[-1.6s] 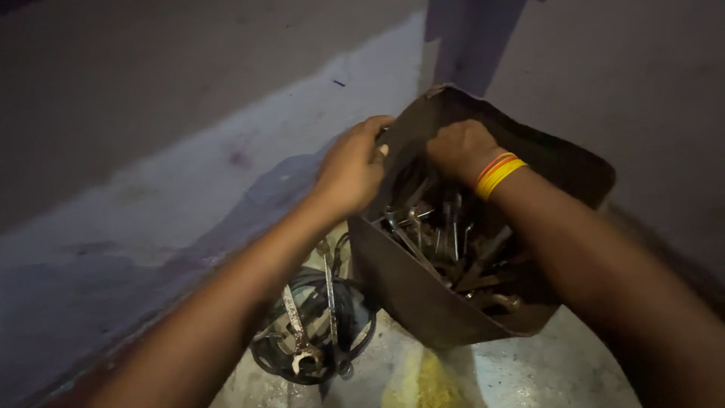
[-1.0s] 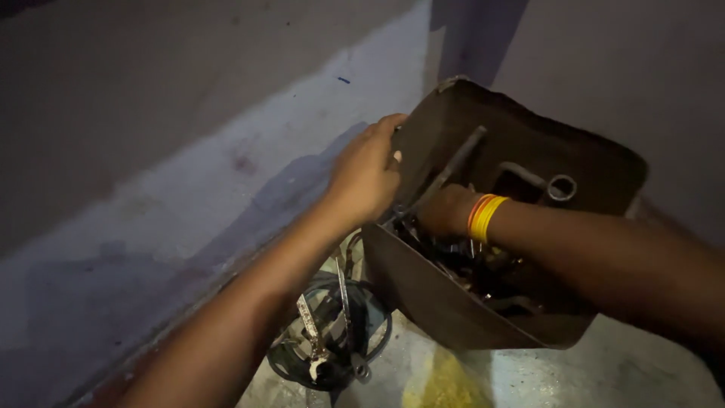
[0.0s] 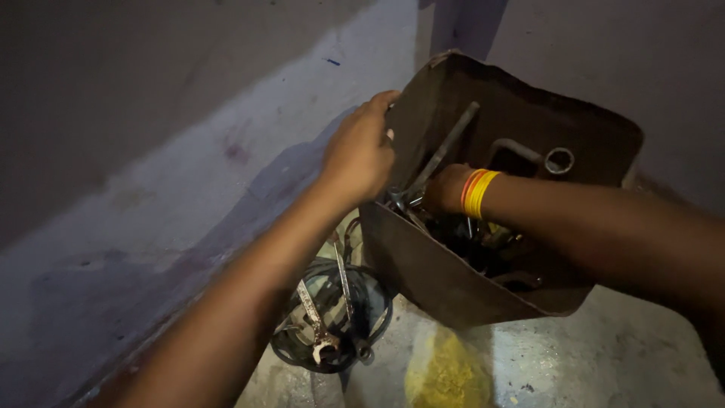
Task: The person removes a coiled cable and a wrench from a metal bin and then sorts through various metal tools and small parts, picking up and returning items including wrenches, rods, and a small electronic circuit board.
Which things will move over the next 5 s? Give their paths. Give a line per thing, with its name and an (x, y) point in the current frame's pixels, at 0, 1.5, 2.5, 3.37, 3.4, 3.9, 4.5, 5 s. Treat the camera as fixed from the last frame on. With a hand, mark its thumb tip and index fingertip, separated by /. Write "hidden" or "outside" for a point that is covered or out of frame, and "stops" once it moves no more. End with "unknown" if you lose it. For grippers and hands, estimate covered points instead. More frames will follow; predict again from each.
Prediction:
brown metal bin: (494, 193) (476, 215) (474, 207) stops
slim steel ring spanner: hidden (541, 48) (307, 331) (330, 333) stops
large rusty ring spanner: (553, 173) (553, 173) (553, 173) (553, 173) (553, 173) (513, 220) (526, 207) (533, 204)
left hand: (384, 141)/(393, 92) (477, 144)/(462, 74) (259, 295)/(259, 273) (423, 153)/(440, 124) (434, 154)/(452, 124) (468, 204)/(465, 197) (496, 201)/(489, 183) (493, 211)/(493, 193)
right hand: (441, 211)/(438, 206) outside (302, 349)/(310, 344) (488, 152)/(496, 134) (495, 150)/(503, 133) (542, 169)/(540, 168) (539, 189)/(527, 161) (549, 159)/(547, 131)

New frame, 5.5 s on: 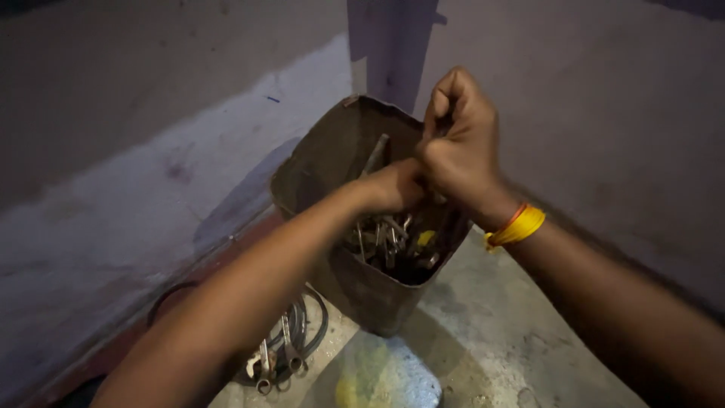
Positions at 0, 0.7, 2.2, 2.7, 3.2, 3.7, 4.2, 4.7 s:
large rusty ring spanner: (436, 170) (319, 120) (234, 352) stops
brownish ring spanner: hidden hidden hidden hidden hidden (394, 215) (370, 168) (253, 233)
large steel U-bolt: (423, 191) (423, 191) (423, 191) (423, 191) (407, 195) (409, 193) hidden hidden
left hand: (421, 197)/(435, 195) (295, 34)/(304, 52) (217, 202)/(210, 190) (350, 182)/(363, 164) (379, 218)/(378, 214) (388, 207)/(388, 202) (337, 153)/(325, 151) (203, 198)/(202, 209)
right hand: (433, 141)/(447, 117) (352, 172)/(337, 176) (216, 317)/(227, 298) (417, 180)/(424, 171) (419, 192)/(424, 187) (417, 186)/(417, 176) (417, 178)/(421, 170) (348, 182)/(337, 180)

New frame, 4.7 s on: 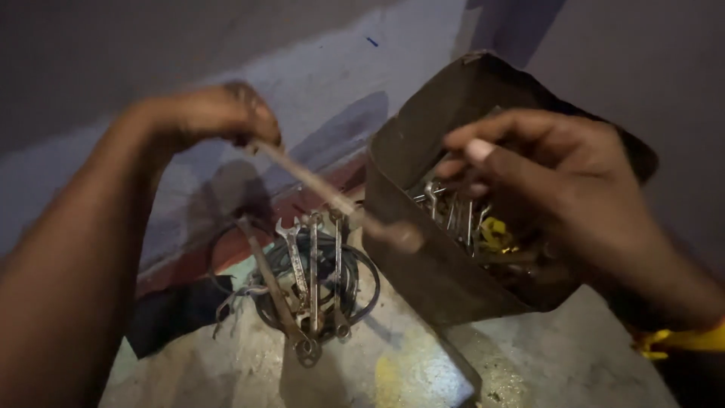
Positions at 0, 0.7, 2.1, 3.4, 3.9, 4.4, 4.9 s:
brown metal bin: (498, 193) (498, 193) (454, 232) (436, 237) (437, 232) stops
brownish ring spanner: (323, 189) (323, 282) hidden hidden hidden hidden hidden
large steel U-bolt: hidden (528, 194) (528, 194) (452, 241) (465, 215) (286, 95) (191, 236)
left hand: (275, 138)/(271, 150) (330, 229)/(331, 224) (352, 152)/(348, 151) (423, 263)/(452, 243) (486, 247)/(425, 216) (133, 3)/(146, 25) (154, 116)/(170, 142)
right hand: (482, 151)/(462, 145) (535, 132)/(529, 127) (573, 145)/(573, 131) (543, 151)/(540, 138) (542, 155)/(535, 132) (566, 167)/(552, 130) (547, 155)/(539, 138)

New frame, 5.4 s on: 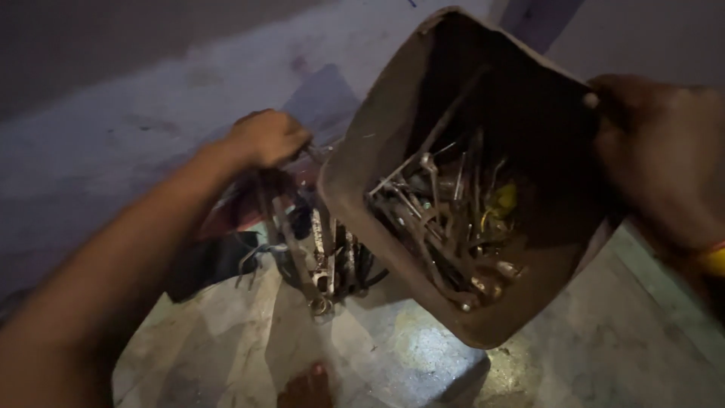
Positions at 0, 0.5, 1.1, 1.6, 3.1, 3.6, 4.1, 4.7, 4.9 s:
brown metal bin: (471, 181) (468, 183) (461, 190) (457, 191) (483, 184) (476, 181) (477, 182) (491, 174) (498, 172)
left hand: (309, 135)/(295, 149) (338, 77)/(332, 73) (424, 168)/(441, 148) (430, 132)/(421, 125) (411, 156)/(390, 155) (443, 146)/(425, 141) (440, 82)/(424, 51) (417, 83)/(406, 77) (412, 78)/(402, 77)
right hand: (597, 99)/(595, 84) (604, 106)/(595, 85) (589, 104)/(581, 86) (587, 124)/(575, 86) (620, 129)/(604, 96) (623, 126)/(604, 105) (614, 122)/(596, 94) (627, 112)/(609, 72) (626, 107)/(621, 55)

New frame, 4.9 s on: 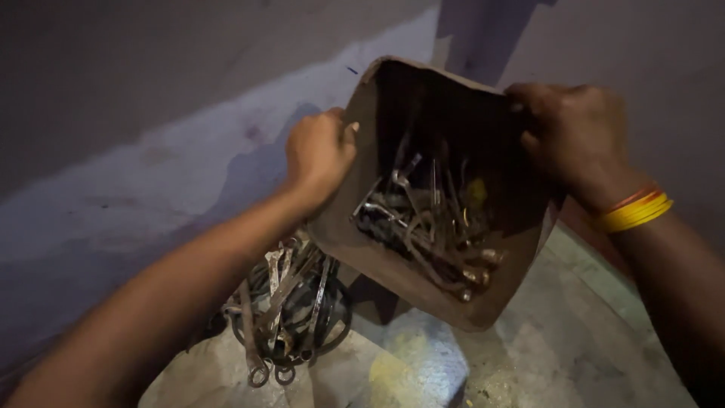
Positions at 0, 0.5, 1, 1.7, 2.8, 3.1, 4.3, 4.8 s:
brown metal bin: (437, 195) (428, 209) (421, 203) (431, 199) (429, 197) (425, 197) (434, 194) (432, 196)
thin rod with spring: (367, 198) (374, 206) (378, 211) (348, 163) hidden hidden hidden hidden
short dark ring spanner: hidden hidden hidden hidden (468, 262) (472, 246) (254, 293) hidden
left hand: (351, 126)/(344, 126) (373, 201)/(383, 184) (361, 222)/(366, 212) (334, 61)/(345, 51) (446, 283)/(451, 271) (453, 251)/(460, 242) (277, 195)/(276, 201) (383, 156)/(378, 142)
right hand: (523, 130)/(508, 91) (513, 137)/(492, 107) (511, 135)/(493, 105) (520, 128)/(501, 98) (506, 124)/(509, 103) (504, 125)/(508, 100) (511, 121)/(515, 104) (506, 126)/(510, 106)

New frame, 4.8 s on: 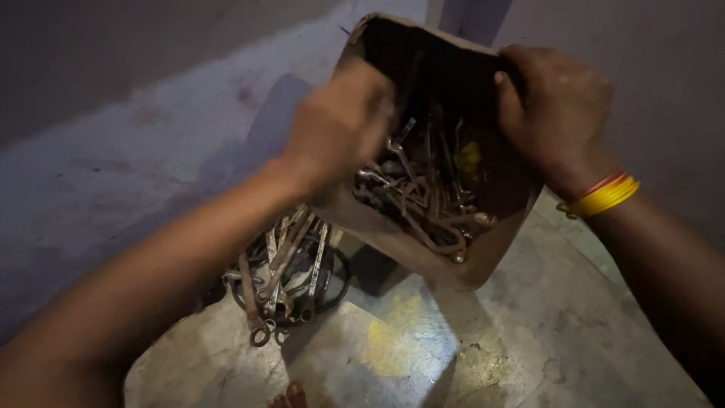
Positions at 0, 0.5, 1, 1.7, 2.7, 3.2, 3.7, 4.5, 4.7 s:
brown metal bin: (428, 153) (423, 160) (433, 154) (430, 156) (420, 169) (414, 172) (421, 173) (423, 185) (422, 185)
long dark metal rod: (408, 94) (408, 94) (430, 112) (451, 139) stops
left hand: (380, 111)/(375, 96) (424, 208)/(422, 206) (415, 188)/(413, 193) (395, 166)/(395, 159) (403, 210)/(396, 202) (383, 191)/(373, 183) (411, 207)/(391, 198) (395, 206)/(368, 206) (379, 211)/(368, 211)
right hand: (504, 78)/(509, 58) (506, 84)/(513, 64) (508, 80)/(518, 60) (506, 81)/(512, 58) (539, 92)/(515, 61) (538, 94)/(508, 65) (534, 95)/(511, 61) stops

